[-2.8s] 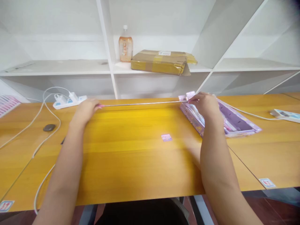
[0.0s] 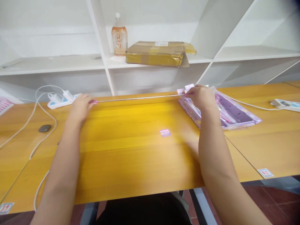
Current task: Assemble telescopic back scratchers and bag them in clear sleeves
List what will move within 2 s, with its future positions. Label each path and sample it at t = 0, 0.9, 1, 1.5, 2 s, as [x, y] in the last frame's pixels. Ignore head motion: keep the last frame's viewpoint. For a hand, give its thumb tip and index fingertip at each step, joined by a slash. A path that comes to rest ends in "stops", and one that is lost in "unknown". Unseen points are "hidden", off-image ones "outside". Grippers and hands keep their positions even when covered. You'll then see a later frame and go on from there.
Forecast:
pink telescopic back scratcher: [138, 98] [138, 100] [137, 111] [139, 112] [134, 113]
left hand: [96, 102]/[96, 103] [122, 104]/[122, 106] [132, 110]/[131, 113] [134, 115]/[131, 117] [130, 117]/[130, 118]
right hand: [187, 93]/[186, 95] [160, 98]/[159, 101] [149, 105]/[146, 108] [154, 108]/[154, 106] [163, 133]/[165, 126]

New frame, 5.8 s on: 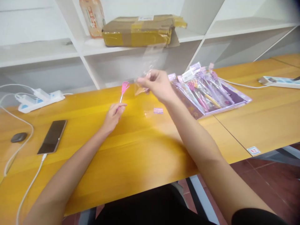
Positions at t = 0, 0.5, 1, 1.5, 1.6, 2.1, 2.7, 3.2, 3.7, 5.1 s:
pink telescopic back scratcher: hidden [122, 99] [124, 96] [126, 95] [124, 96] [113, 97] [103, 99] [101, 96] [110, 95] [123, 143]
clear plastic sleeve: [149, 70] [124, 97] [74, 91] [88, 96] [92, 96] [92, 95] [99, 99] [98, 95] [107, 92] [123, 143]
small purple label card: [158, 111] [158, 111] [158, 111] [158, 111] [158, 111] [158, 111] hidden hidden hidden [152, 116]
right hand: [135, 79]/[143, 84] [119, 102]/[122, 105] [126, 98]/[127, 99] [128, 97]/[125, 96] [126, 99]/[124, 98] [130, 104]/[129, 103] [118, 109]/[131, 109] [124, 115]/[125, 110] [123, 112]/[125, 105] [157, 119]/[156, 114]

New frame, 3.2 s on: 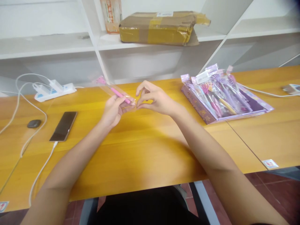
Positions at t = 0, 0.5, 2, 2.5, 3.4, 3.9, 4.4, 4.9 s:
pink telescopic back scratcher: [114, 91] [122, 90] [129, 139] [131, 145] [133, 150] [133, 150] [133, 144] [134, 145]
clear plastic sleeve: [112, 89] [120, 87] [130, 139] [132, 143] [133, 147] [133, 147] [133, 143] [134, 145]
small purple label card: hidden hidden [161, 115] [133, 111] [136, 112] [136, 114] [137, 111] [137, 114]
left hand: [129, 95]/[127, 99] [140, 111]/[137, 108] [126, 101]/[122, 108] [129, 103]/[131, 111] [139, 119]/[137, 113] [138, 119]/[136, 110] [138, 118]/[138, 110] [138, 119]/[136, 101]
right hand: [136, 111]/[136, 107] [134, 109]/[136, 102] [165, 119]/[165, 114] [138, 113]/[138, 109] [140, 114]/[137, 107] [138, 109]/[136, 105] [140, 104]/[138, 100] [137, 108]/[136, 102]

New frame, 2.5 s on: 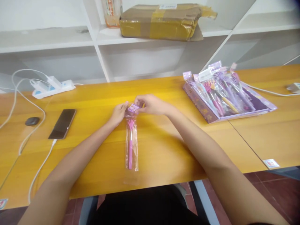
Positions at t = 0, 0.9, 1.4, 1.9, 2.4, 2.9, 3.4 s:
pink telescopic back scratcher: [131, 144] [133, 148] [132, 148] [133, 143] [134, 144] [134, 145] [134, 137]
small purple label card: [133, 109] [135, 110] [136, 112] [137, 109] [137, 112] [137, 114] [135, 107]
left hand: [129, 100]/[131, 109] [139, 118]/[137, 111] [138, 118]/[136, 108] [138, 116]/[138, 108] [138, 118]/[136, 98] [136, 114]/[136, 105] [138, 114]/[134, 107]
right hand: [138, 111]/[138, 107] [140, 112]/[137, 104] [139, 107]/[136, 103] [140, 102]/[138, 98] [137, 106]/[136, 100] [137, 115]/[142, 114] [136, 107]/[140, 107]

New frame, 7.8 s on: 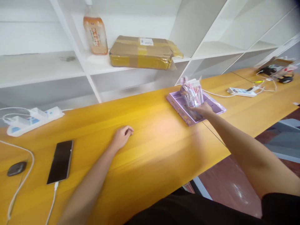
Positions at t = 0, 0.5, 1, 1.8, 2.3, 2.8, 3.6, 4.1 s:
bunch of bagged back scratchers: [192, 94] [208, 88] [182, 87] [113, 120] [115, 121] [117, 121] [114, 120] [106, 118]
single bagged pale blue back scratcher: hidden [186, 102] [186, 102] [186, 102] [184, 102] [141, 90] hidden hidden
left hand: [130, 131]/[132, 132] [129, 131]/[132, 131] [131, 129]/[132, 122] [118, 125]/[122, 125] [119, 126]/[122, 125] [121, 126]/[123, 127] [112, 121]/[109, 122] [99, 117]/[98, 120]
right hand: [188, 107]/[201, 104] [196, 102]/[202, 98] [167, 109]/[173, 97] [152, 117]/[154, 105] [185, 112]/[186, 113] [148, 114]/[148, 106] [112, 129]/[126, 114] [102, 125]/[116, 113]

